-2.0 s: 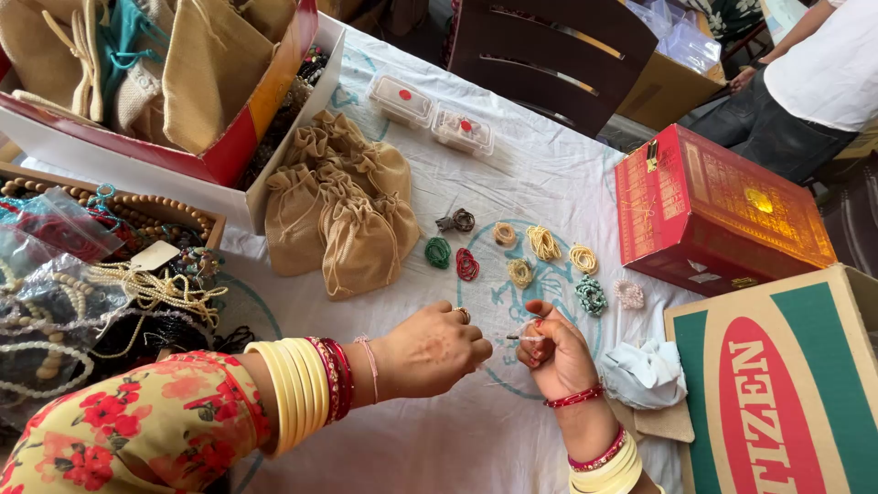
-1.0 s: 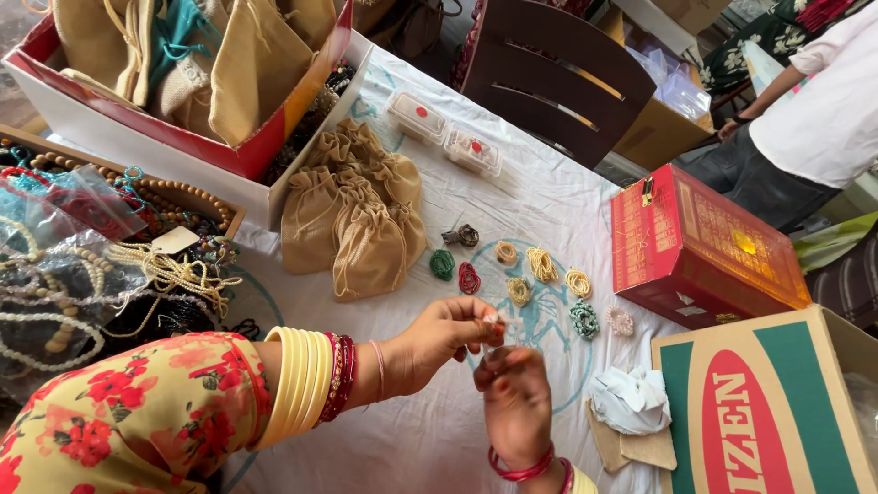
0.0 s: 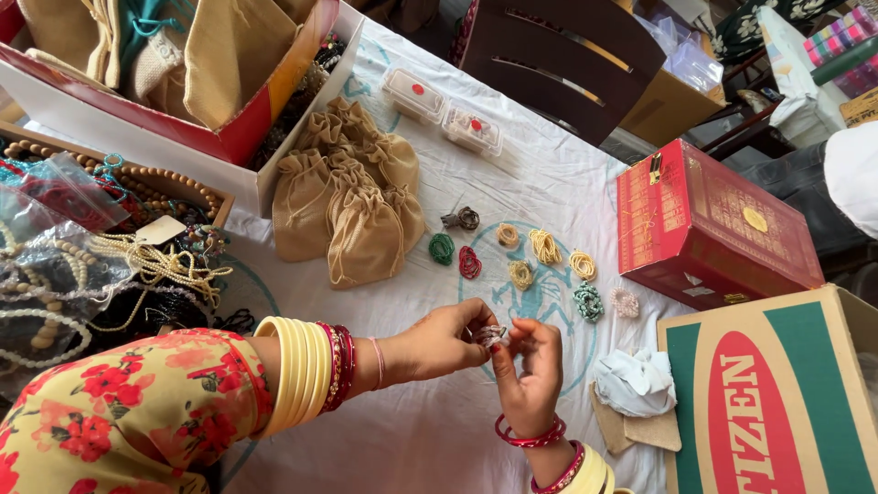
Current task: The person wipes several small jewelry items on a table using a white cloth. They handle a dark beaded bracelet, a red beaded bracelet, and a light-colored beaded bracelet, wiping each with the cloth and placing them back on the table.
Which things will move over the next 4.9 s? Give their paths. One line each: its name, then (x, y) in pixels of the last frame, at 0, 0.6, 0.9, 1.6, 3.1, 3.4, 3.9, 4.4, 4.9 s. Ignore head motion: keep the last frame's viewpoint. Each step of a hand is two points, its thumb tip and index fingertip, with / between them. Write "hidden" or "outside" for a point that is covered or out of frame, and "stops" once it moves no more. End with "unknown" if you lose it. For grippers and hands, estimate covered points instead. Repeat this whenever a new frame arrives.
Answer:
pale pink beaded bracelet: (488, 335) (479, 335) (485, 333) (554, 293) (525, 267) stops
red cord bracelet with clear beads: hidden hidden hidden hidden hidden hidden hidden (115, 307) (431, 322)
left hand: (490, 353)/(492, 333) (484, 349)/(482, 335) (485, 351)/(486, 327) (465, 318)/(469, 286) (329, 176)/(325, 130) (15, 305)/(30, 296) (35, 335)/(39, 346) (71, 248)/(9, 225) (406, 284)/(400, 267)
right hand: (497, 348)/(516, 323) (487, 353)/(492, 329) (491, 346)/(501, 321) (560, 292)/(564, 276) (441, 355)/(433, 337) (431, 343)/(426, 321) (436, 339)/(428, 317) (442, 334)/(435, 318) (457, 317)/(449, 306)

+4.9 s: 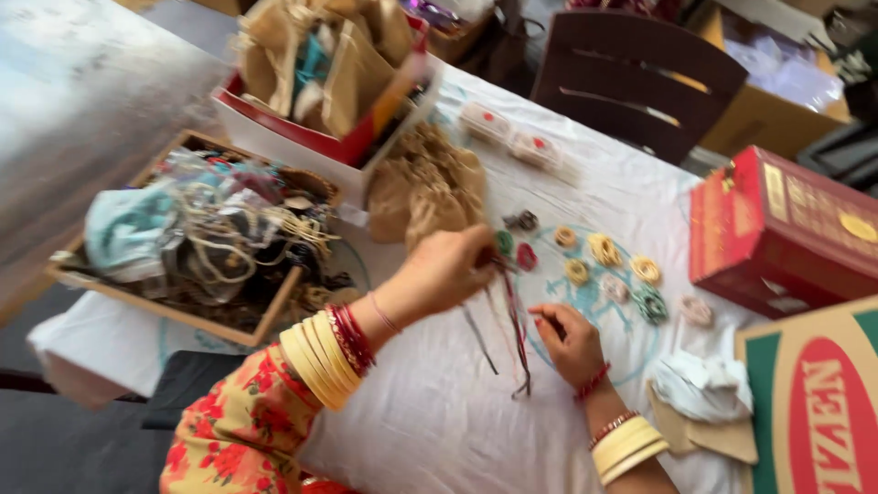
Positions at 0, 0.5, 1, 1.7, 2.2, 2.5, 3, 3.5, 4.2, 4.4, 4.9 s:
dark beaded bracelet with black pendant: (479, 338) (480, 288) (560, 324) (557, 353) (576, 350) (570, 348) (536, 354) (594, 345) (589, 345) (535, 351) (613, 348)
red cord bracelet with clear beads: (516, 318) (489, 296) (458, 272) stops
white wiping cloth: (702, 387) (702, 387) (702, 387) (702, 387) (680, 374) (667, 358) (557, 318) (505, 319) (511, 302) (570, 320) (530, 317)
left hand: (495, 272)/(491, 257) (467, 229)/(476, 227) (566, 324)/(572, 309) (526, 357)/(519, 351) (501, 355)/(496, 354) (506, 353)/(502, 350) (497, 353)/(497, 347) stops
right hand: (542, 323)/(535, 312) (511, 328)/(522, 310) (544, 337)/(581, 294) (604, 356)/(607, 356) (685, 375)/(709, 335) (695, 381)/(695, 355) (601, 374)/(567, 345) (549, 379)/(525, 353) (540, 377)/(521, 359) (590, 374)/(571, 356) (563, 378)/(538, 350)

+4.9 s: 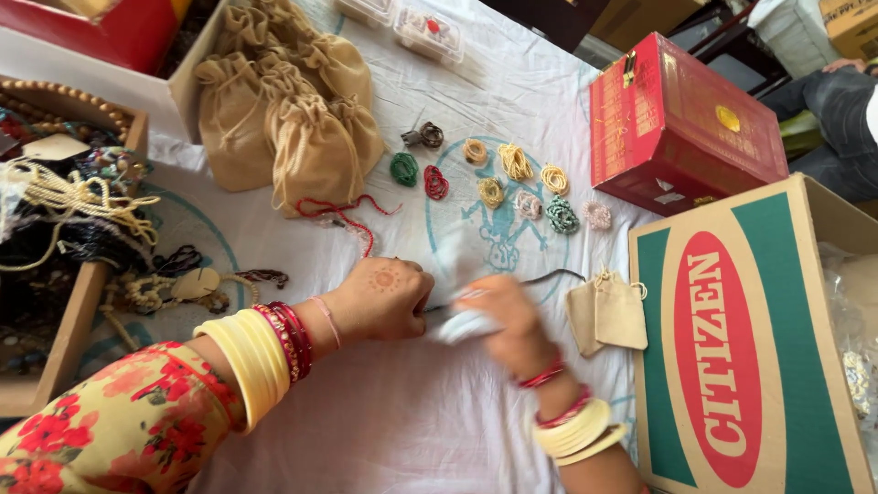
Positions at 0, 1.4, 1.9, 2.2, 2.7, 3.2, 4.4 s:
dark beaded bracelet with black pendant: (535, 280) (454, 296) (476, 291) (513, 288) (611, 238) (521, 304) (463, 330)
white wiping cloth: (462, 291) (511, 284) (624, 261) (625, 258) (628, 261) (633, 271) (495, 289)
left hand: (416, 318)/(411, 307) (385, 311)/(380, 301) (403, 306)/(397, 292) (475, 317)/(481, 293) (600, 221)/(601, 213) (479, 339)/(475, 333) (432, 357)/(428, 349)
right hand: (489, 321)/(461, 301) (516, 306)/(502, 295) (608, 274)/(607, 257) (605, 269)/(604, 252) (599, 267)/(601, 249) (596, 266)/(604, 251) (524, 313)/(496, 300)

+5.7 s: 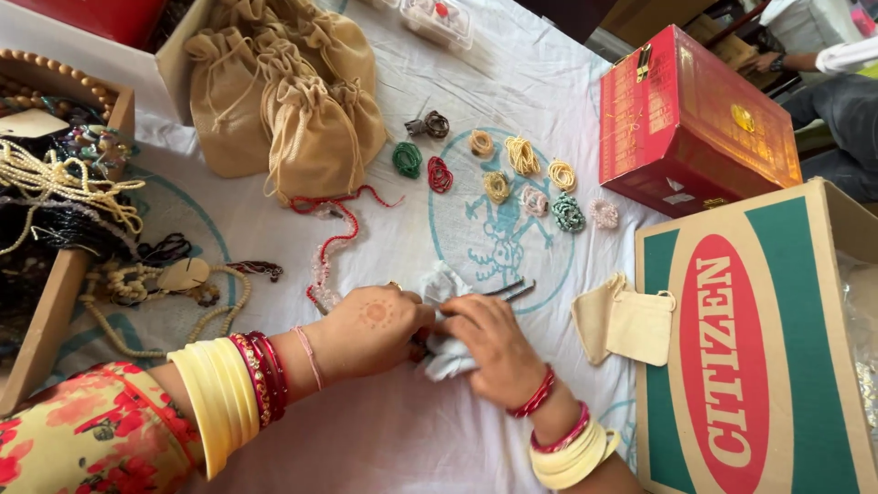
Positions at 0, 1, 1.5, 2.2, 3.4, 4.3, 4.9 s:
dark beaded bracelet with black pendant: (508, 291) (461, 311) (505, 291) (524, 290) (465, 316) (537, 286) (496, 289)
white wiping cloth: (444, 322) (523, 279) (437, 341) (450, 316) (609, 294) (609, 294) (600, 271)
left hand: (415, 359)/(416, 336) (424, 340)/(408, 319) (411, 325)/(406, 324) (415, 339)/(408, 323) (424, 281)/(409, 285) (427, 286)/(412, 287) (436, 353)/(441, 308)
right hand: (474, 353)/(443, 324) (527, 300)/(519, 278) (466, 356)/(438, 333) (467, 330)/(451, 300) (529, 307)/(533, 298) (487, 316)/(492, 315) (599, 290)/(600, 270)

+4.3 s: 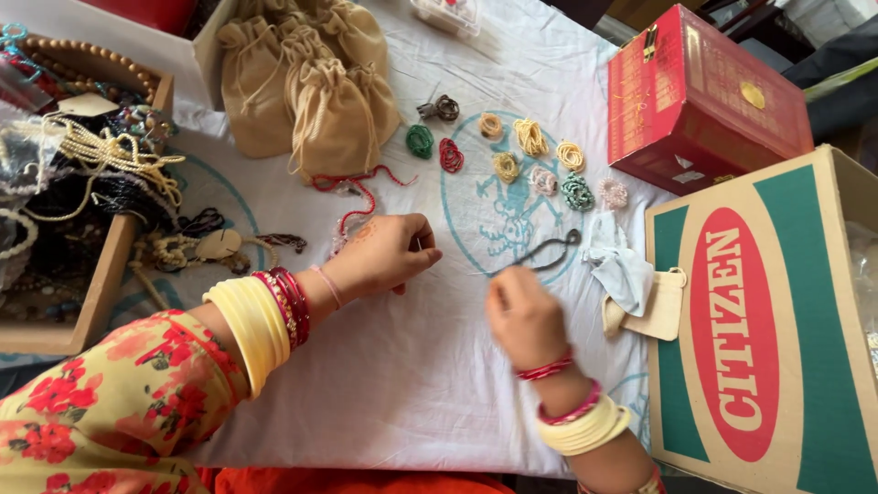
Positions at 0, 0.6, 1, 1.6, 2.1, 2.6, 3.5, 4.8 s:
dark beaded bracelet with black pendant: (546, 254) (506, 257) (535, 249) (553, 232) (497, 277) (475, 259) (504, 250) (485, 255)
white wiping cloth: (619, 268) (608, 244) (464, 252) (506, 245) (536, 253) (527, 270) (432, 236) (575, 241)
left hand: (439, 254)/(425, 256) (449, 319)/(453, 276) (438, 300)/(441, 292) (429, 306)/(429, 293) (430, 295)/(427, 281) (429, 272)/(429, 254) (404, 267)/(403, 262) (409, 273)/(399, 261)
right hand: (498, 283)/(502, 282) (607, 263)/(609, 244) (501, 297)/(468, 267) (541, 273)/(516, 249) (519, 247)/(527, 209) (525, 271)/(534, 239) (465, 295)/(441, 267) (575, 262)/(575, 247)

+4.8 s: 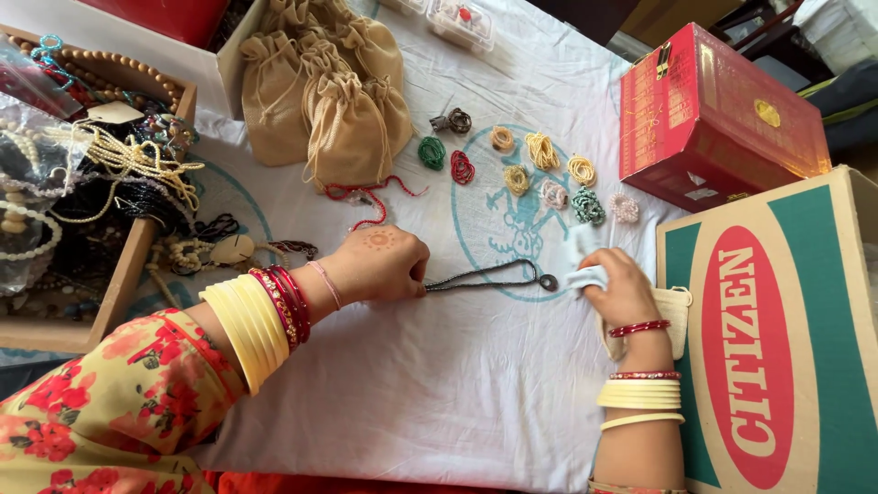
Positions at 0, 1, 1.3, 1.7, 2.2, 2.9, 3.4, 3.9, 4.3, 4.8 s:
dark beaded bracelet with black pendant: (494, 277) (503, 266) (511, 267) (496, 283) (452, 294) (489, 290) (524, 278) (489, 289) (479, 294) (495, 289)
white wiping cloth: (583, 265) (589, 249) (589, 249) (590, 259) (474, 264) (560, 260) (445, 289) (559, 252) (530, 277) (563, 276)
left hand: (419, 294)/(410, 282) (410, 286)/(404, 279) (408, 299)/(400, 289) (413, 303)/(407, 302) (422, 305)/(409, 288) (415, 311)/(410, 300) stops
right hand: (584, 285)/(584, 270) (578, 255)/(568, 244) (590, 252)/(581, 240) (573, 281)/(589, 239) (476, 302)/(477, 265) (561, 279)/(548, 263) (474, 326)/(446, 302) (555, 273)/(561, 258) (539, 293)/(529, 275) (570, 285)/(561, 265)

